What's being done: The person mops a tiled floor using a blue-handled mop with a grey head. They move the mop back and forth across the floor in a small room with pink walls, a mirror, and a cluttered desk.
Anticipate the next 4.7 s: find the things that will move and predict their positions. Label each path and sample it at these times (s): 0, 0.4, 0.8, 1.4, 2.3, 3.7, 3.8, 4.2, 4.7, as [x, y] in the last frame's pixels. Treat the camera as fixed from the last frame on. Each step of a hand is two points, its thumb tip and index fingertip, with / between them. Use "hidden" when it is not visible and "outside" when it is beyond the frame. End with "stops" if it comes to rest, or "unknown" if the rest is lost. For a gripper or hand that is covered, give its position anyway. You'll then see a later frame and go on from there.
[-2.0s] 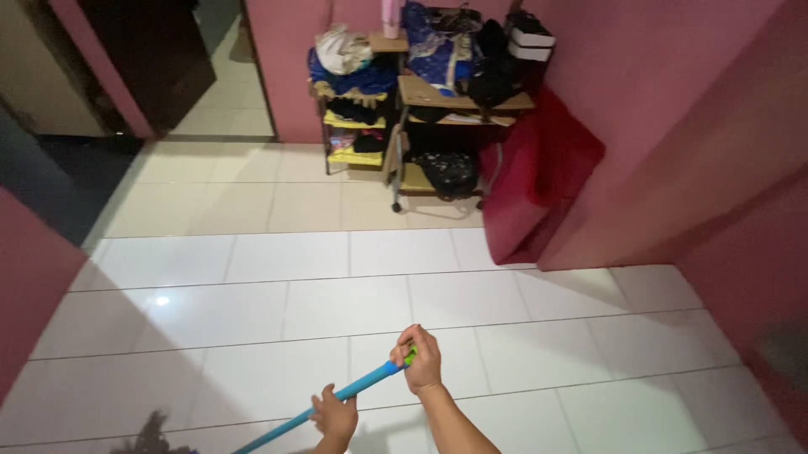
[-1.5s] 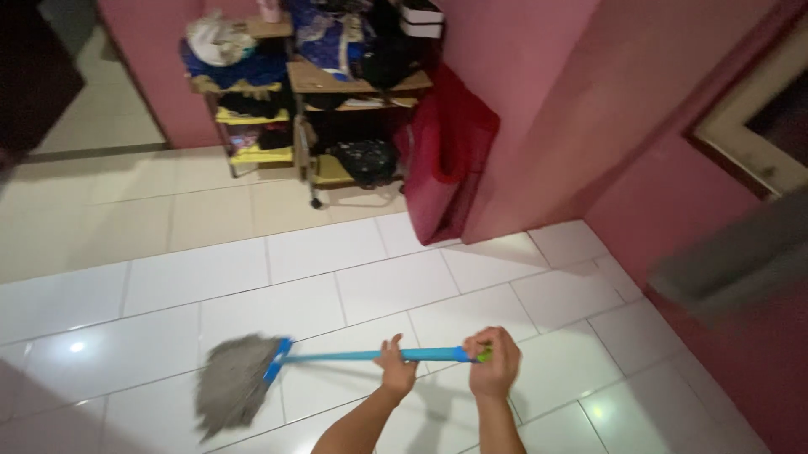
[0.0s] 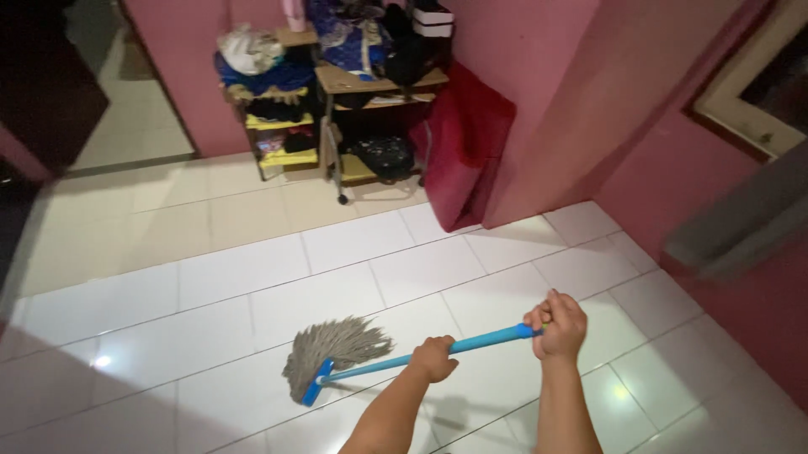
blue-handled mop with grey head: [394, 363] [286, 419] outside [306, 442] [325, 316] [305, 233] [292, 235] [257, 257] [260, 257]
left hand: [456, 361]/[452, 350] [359, 390]/[356, 379] [298, 424]/[296, 418] [317, 447]/outside [371, 303]/[369, 284] [360, 249]/[352, 250] [344, 248]/[337, 250] [298, 253]/[295, 259] [284, 252]/[285, 255]
right hand: [549, 291]/[548, 312] [424, 308]/[427, 326] [343, 328]/[354, 348] [314, 334]/[329, 347] [423, 217]/[428, 234] [400, 188]/[399, 204] [381, 183]/[378, 199] [318, 170]/[328, 183] [286, 158]/[296, 169]

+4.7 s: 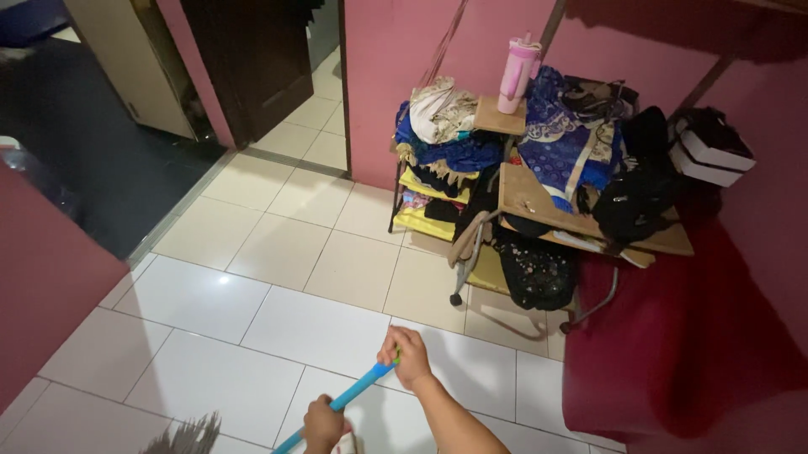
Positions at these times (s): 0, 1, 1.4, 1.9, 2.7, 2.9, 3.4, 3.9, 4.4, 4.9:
blue-handled mop with grey head: [290, 441] [432, 223] [425, 227] [362, 220] [377, 237] [425, 178] [512, 89] [480, 144] [475, 136] [474, 99]
left hand: [337, 407]/[338, 407] [471, 322]/[486, 311] [486, 334]/[483, 330] [414, 296]/[411, 293] [378, 279]/[377, 278] [423, 240]/[426, 240] [498, 190]/[495, 181] [419, 230]/[410, 225] [414, 228]/[406, 223] [396, 206]/[388, 203]
right hand: [389, 328]/[393, 353] [545, 306]/[529, 320] [586, 302]/[573, 324] [486, 251]/[482, 261] [417, 196]/[422, 205] [477, 161]/[475, 166] [544, 128]/[554, 125] [512, 149]/[522, 148] [515, 149]/[526, 142] [512, 149]/[529, 144]

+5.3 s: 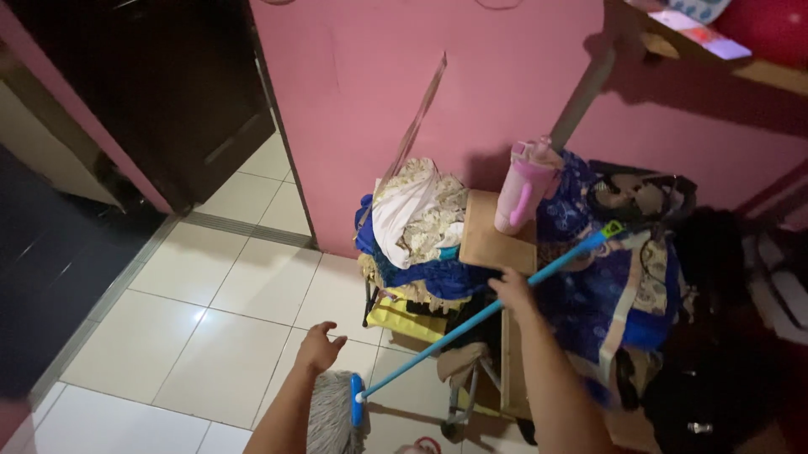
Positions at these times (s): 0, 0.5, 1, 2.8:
left hand: [346, 336]/[334, 327] [342, 316]/[332, 307] [327, 317]/[316, 307] unknown
right hand: [486, 281]/[499, 267] [493, 222]/[508, 223] [486, 203]/[499, 211] [373, 289]/[362, 272]

